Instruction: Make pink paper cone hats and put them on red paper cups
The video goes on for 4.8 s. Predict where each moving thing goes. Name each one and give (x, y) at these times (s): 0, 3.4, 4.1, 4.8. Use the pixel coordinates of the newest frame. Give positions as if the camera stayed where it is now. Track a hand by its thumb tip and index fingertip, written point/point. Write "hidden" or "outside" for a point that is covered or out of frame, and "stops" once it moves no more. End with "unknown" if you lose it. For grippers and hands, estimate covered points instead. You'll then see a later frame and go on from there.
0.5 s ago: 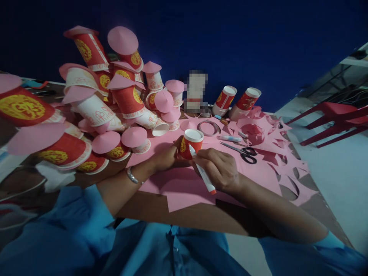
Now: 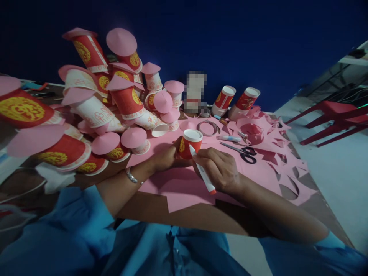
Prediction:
left hand: (194, 165)/(191, 147) (193, 164)/(192, 140) (193, 156)/(192, 140) (193, 159)/(189, 139)

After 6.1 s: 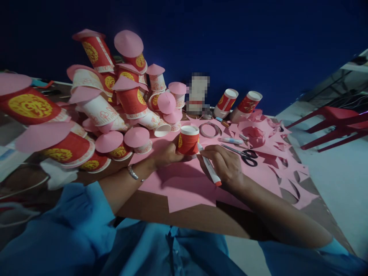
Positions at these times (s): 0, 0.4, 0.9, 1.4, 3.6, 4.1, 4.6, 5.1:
red paper cup with gold emblem: (189, 140) (189, 141) (190, 142) (189, 142) (188, 146) (184, 143) (192, 157) (191, 156)
white marker with red end: (210, 167) (208, 171) (207, 170) (205, 173) (217, 139) (221, 127) (216, 126) (223, 123)
left hand: (196, 157)/(196, 144) (195, 159)/(193, 139) (195, 161)/(193, 143) (195, 160)/(193, 140) (188, 156)/(191, 138) (187, 153)/(187, 134) (194, 170)/(195, 142) (194, 171)/(197, 143)
right hand: (202, 157)/(199, 155) (199, 162)/(197, 161) (199, 161)/(197, 161) (196, 163)/(195, 164) (197, 166)/(207, 130) (213, 138)/(207, 129) (211, 139)/(209, 122) (216, 134)/(218, 116)

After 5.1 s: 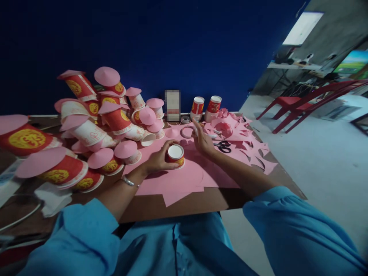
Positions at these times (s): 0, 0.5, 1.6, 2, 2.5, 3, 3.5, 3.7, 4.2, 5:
red paper cup with gold emblem: (176, 156) (176, 157) (176, 157) (176, 157) (176, 157) (176, 157) (176, 159) (171, 167) stops
white marker with red end: (197, 124) (206, 125) (209, 128) (214, 125) (200, 122) (197, 125) (206, 124) (206, 123) (206, 122) (185, 140)
right hand: (194, 134)/(193, 120) (212, 132)/(211, 129) (214, 134)/(213, 133) (217, 129)/(216, 129) (202, 124)/(203, 125) (196, 127)/(195, 127) (205, 116)/(197, 126) (203, 119)/(199, 124) (199, 125)/(200, 128) (187, 142)/(183, 139)

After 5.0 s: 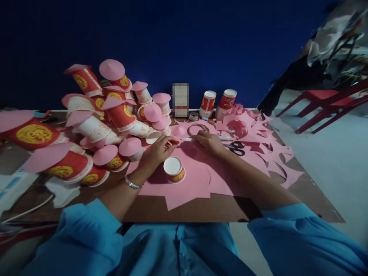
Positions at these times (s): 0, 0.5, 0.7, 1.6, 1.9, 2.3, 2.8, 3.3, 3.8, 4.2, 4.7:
white marker with red end: (191, 140) (188, 143) (187, 145) (194, 142) (197, 137) (200, 138) (201, 139) (201, 139) (201, 139) hidden hidden
red marker cap: (174, 142) (174, 144) (175, 145) (184, 142) (187, 137) (188, 136) (188, 136) (188, 136) (188, 136) hidden hidden
blue and white glue stick: (225, 138) (225, 138) (225, 138) (225, 138) (225, 138) (225, 138) (225, 138) (221, 138) (198, 133) (180, 144) (178, 143)
left hand: (175, 145)/(176, 143) (176, 146)/(176, 144) (177, 147)/(178, 145) (174, 145)/(178, 138) (177, 145)/(180, 146) (178, 144)/(181, 149) (180, 149)/(182, 150) (180, 149)/(182, 150) (178, 145)/(177, 137) (179, 146)/(180, 144) (179, 144)/(179, 147)
right hand: (194, 141)/(190, 138) (192, 143)/(188, 141) (192, 144)/(187, 142) (193, 143)/(191, 140) (200, 139)/(196, 137) (207, 130)/(205, 131) (227, 120)/(224, 123) (226, 134)/(224, 135) (202, 134)/(199, 130) (185, 143)/(185, 143) (186, 140)/(185, 140)

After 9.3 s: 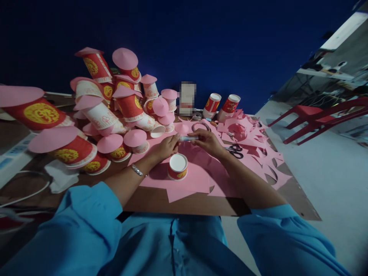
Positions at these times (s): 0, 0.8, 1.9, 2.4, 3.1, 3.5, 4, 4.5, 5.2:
blue and white glue stick: (187, 139) (189, 139) (188, 137) (189, 139) (207, 126) (194, 134) (192, 134) (188, 138) (186, 139)
right hand: (189, 142)/(188, 136) (189, 141)/(186, 137) (194, 135)/(195, 141) (191, 140)/(189, 135) (203, 130)/(203, 126) (193, 135)/(192, 133) (194, 134)/(192, 134) (190, 141)/(188, 134) (194, 134)/(195, 144)

